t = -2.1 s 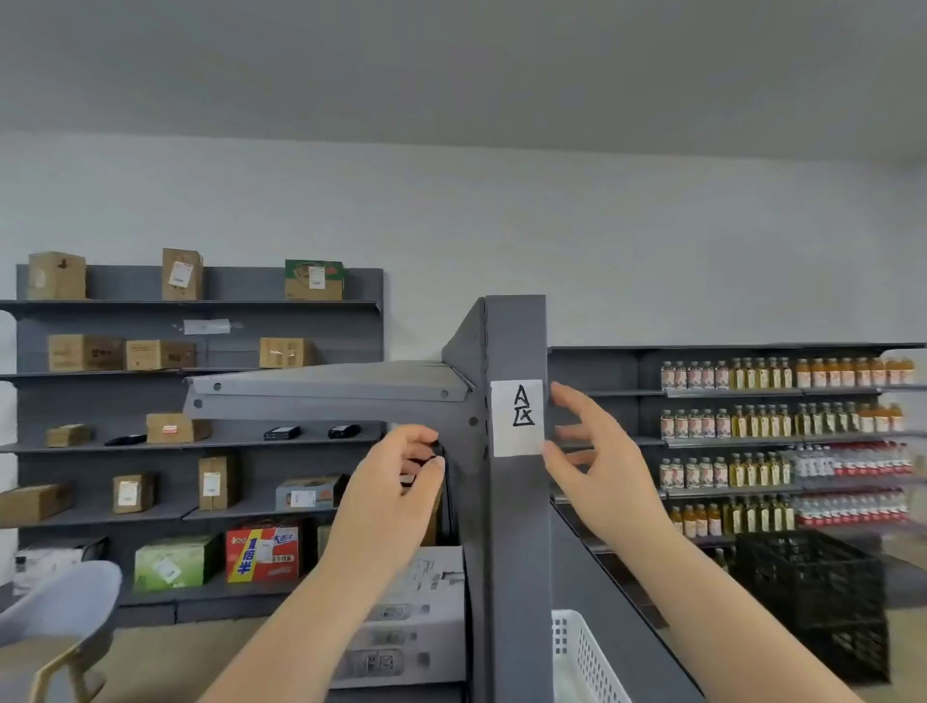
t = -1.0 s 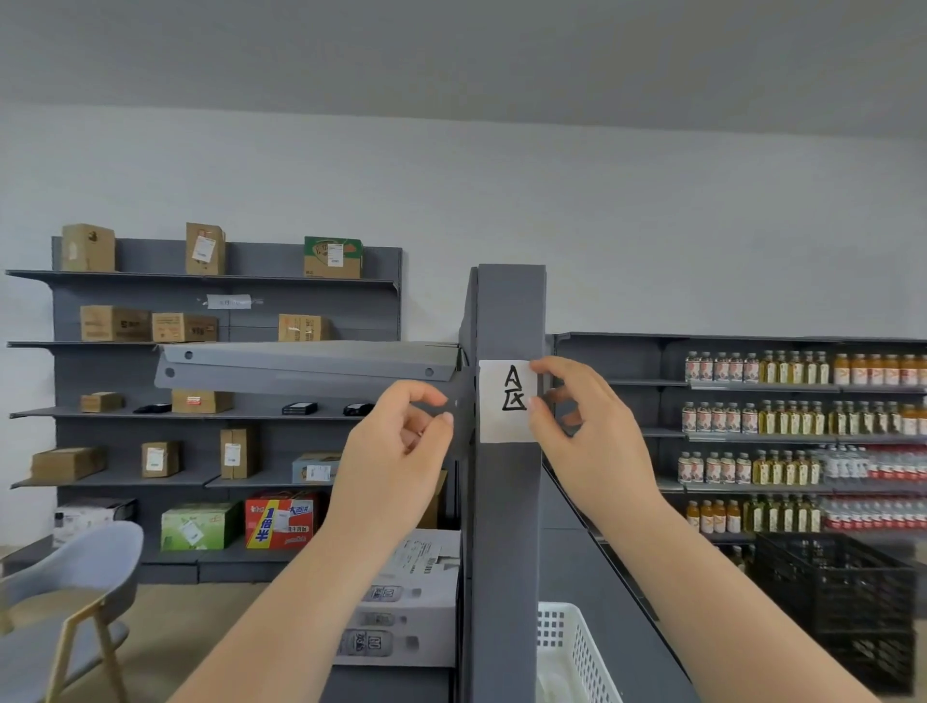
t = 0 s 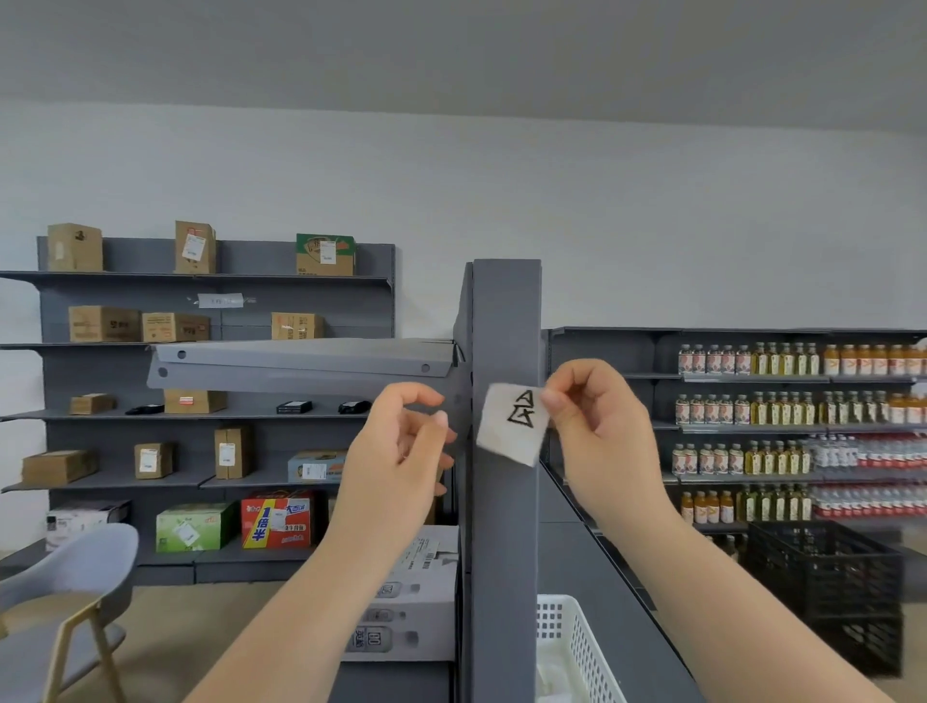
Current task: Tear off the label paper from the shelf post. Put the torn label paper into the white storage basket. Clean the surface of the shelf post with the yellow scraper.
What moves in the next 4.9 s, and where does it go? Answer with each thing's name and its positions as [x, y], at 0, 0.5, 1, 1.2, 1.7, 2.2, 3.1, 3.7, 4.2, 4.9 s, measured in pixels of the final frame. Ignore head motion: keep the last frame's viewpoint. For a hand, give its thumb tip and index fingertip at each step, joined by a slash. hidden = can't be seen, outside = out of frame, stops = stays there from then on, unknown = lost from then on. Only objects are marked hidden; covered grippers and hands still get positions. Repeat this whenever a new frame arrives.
white paper label marked A区: [513, 423] [546, 541] [587, 617] [596, 641] [607, 697] outside hidden hidden hidden hidden
yellow plastic scraper: hidden outside outside outside outside outside outside outside outside [691, 553]
left hand: [441, 418]/[448, 404] [518, 507]/[576, 574] [580, 601]/[607, 616] [587, 628]/[616, 636] [597, 644]/[648, 693] outside outside outside outside outside
right hand: [542, 390]/[546, 394] [568, 509]/[574, 509] [611, 608]/[611, 589] [614, 632]/[620, 637] outside outside [608, 693]/[615, 695] [686, 700]/[673, 687] outside [735, 533]/[714, 535]

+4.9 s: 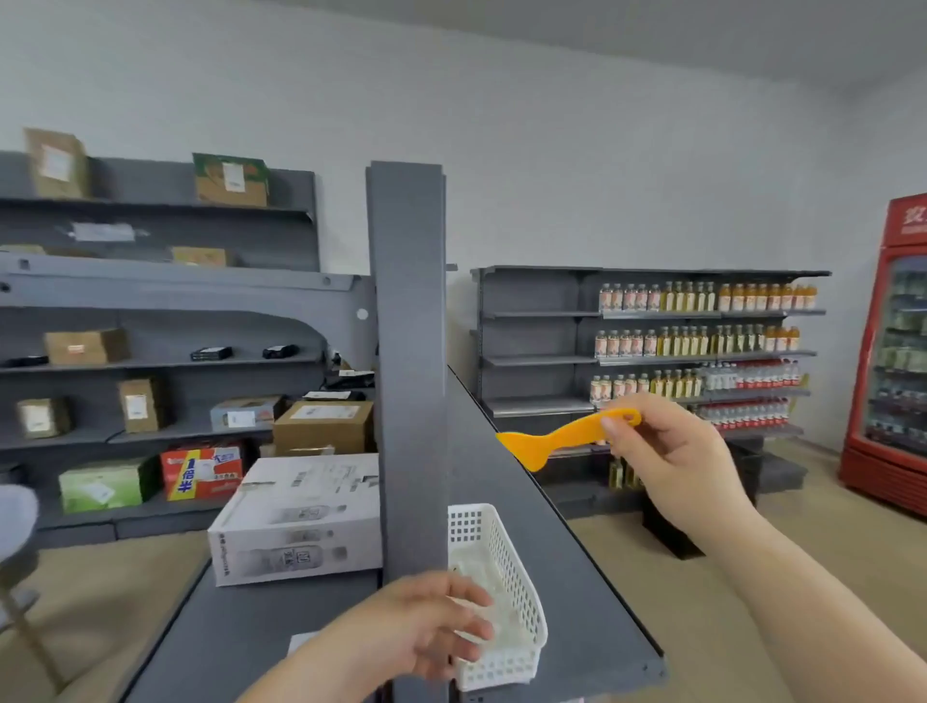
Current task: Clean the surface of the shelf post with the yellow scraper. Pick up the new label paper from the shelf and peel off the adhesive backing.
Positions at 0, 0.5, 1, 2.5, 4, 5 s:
yellow plastic scraper: [568, 435] [421, 151] [408, 225] [423, 283] [555, 632] [556, 645]
left hand: [479, 633]/[488, 618] [382, 569]/[398, 548] [386, 553]/[404, 532] [350, 470]/[365, 435] [374, 686]/[381, 647] outside
right hand: [607, 419]/[591, 422] [474, 133]/[459, 151] [447, 189]/[428, 206] [463, 254]/[447, 273] [566, 684]/[561, 641] outside/[290, 658]

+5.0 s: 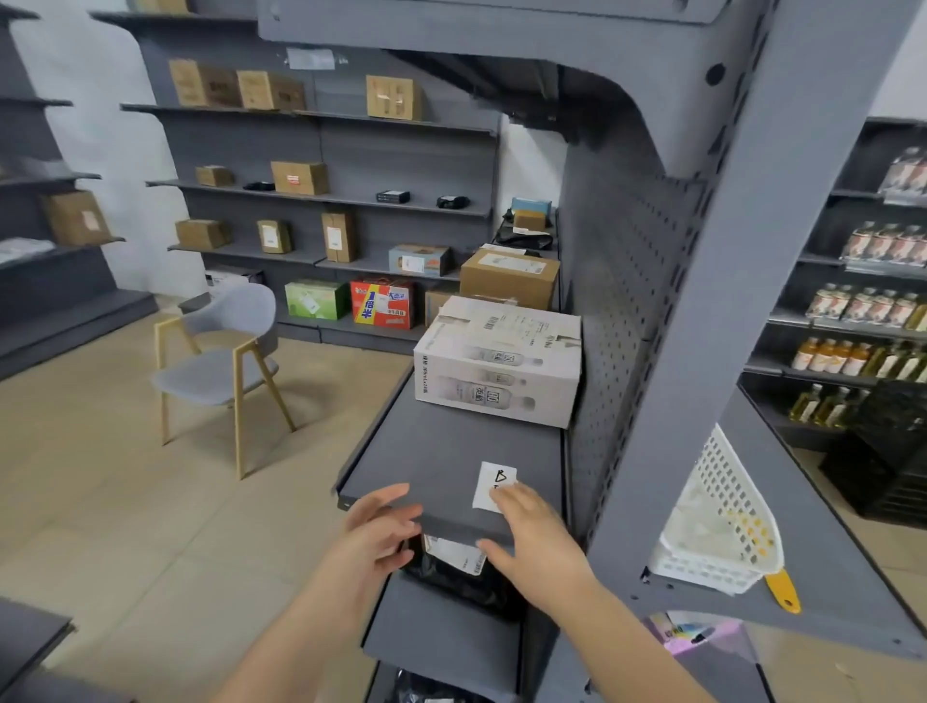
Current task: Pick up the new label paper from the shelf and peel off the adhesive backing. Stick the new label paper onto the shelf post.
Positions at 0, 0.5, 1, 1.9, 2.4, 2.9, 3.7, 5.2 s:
white paper label marked B区: [495, 486] [481, 502] [633, 453] [772, 498] [835, 531] [817, 609] [781, 583] [884, 257]
translucent label backing sheet: hidden hidden hidden hidden hidden [854, 536] outside hidden
left hand: [412, 538]/[416, 495] [469, 520]/[484, 532] [603, 504]/[632, 510] [715, 506]/[744, 521] [812, 525]/[825, 542] [806, 561]/[840, 568] [762, 548]/[770, 554] [814, 293]/[841, 279]
right hand: [481, 531]/[490, 481] [515, 518]/[496, 505] [671, 478]/[641, 455] [783, 537]/[770, 489] [822, 526]/[828, 532] [894, 506]/[905, 528] outside outside

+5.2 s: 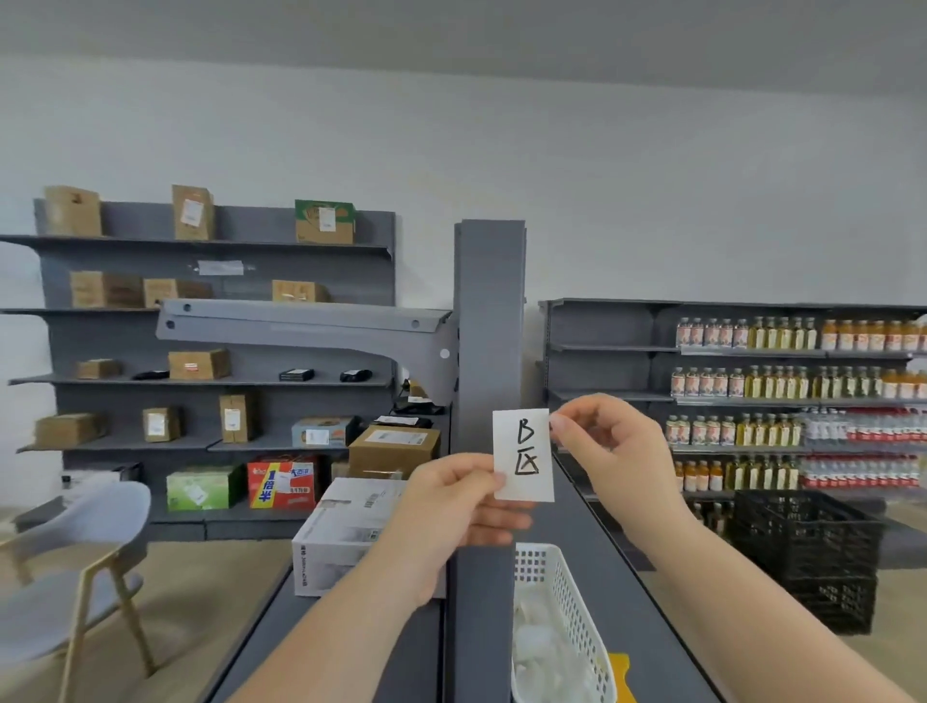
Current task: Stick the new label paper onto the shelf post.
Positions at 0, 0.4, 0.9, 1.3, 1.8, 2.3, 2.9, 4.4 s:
white paper label marked B区: [523, 455] [491, 417] [490, 370] [492, 345] stops
left hand: [501, 477]/[516, 467] [472, 438]/[488, 429] [471, 390]/[485, 381] [478, 352]/[455, 339] [478, 354]/[456, 346] [480, 354]/[458, 343] [488, 297]/[445, 277] [464, 374]/[460, 320]
right hand: [552, 420]/[554, 423] [521, 374]/[522, 372] [512, 321]/[514, 332] [512, 300]/[517, 312] [511, 311]/[520, 323] [513, 315]/[525, 330] [498, 297]/[527, 309] [514, 379]/[521, 372]

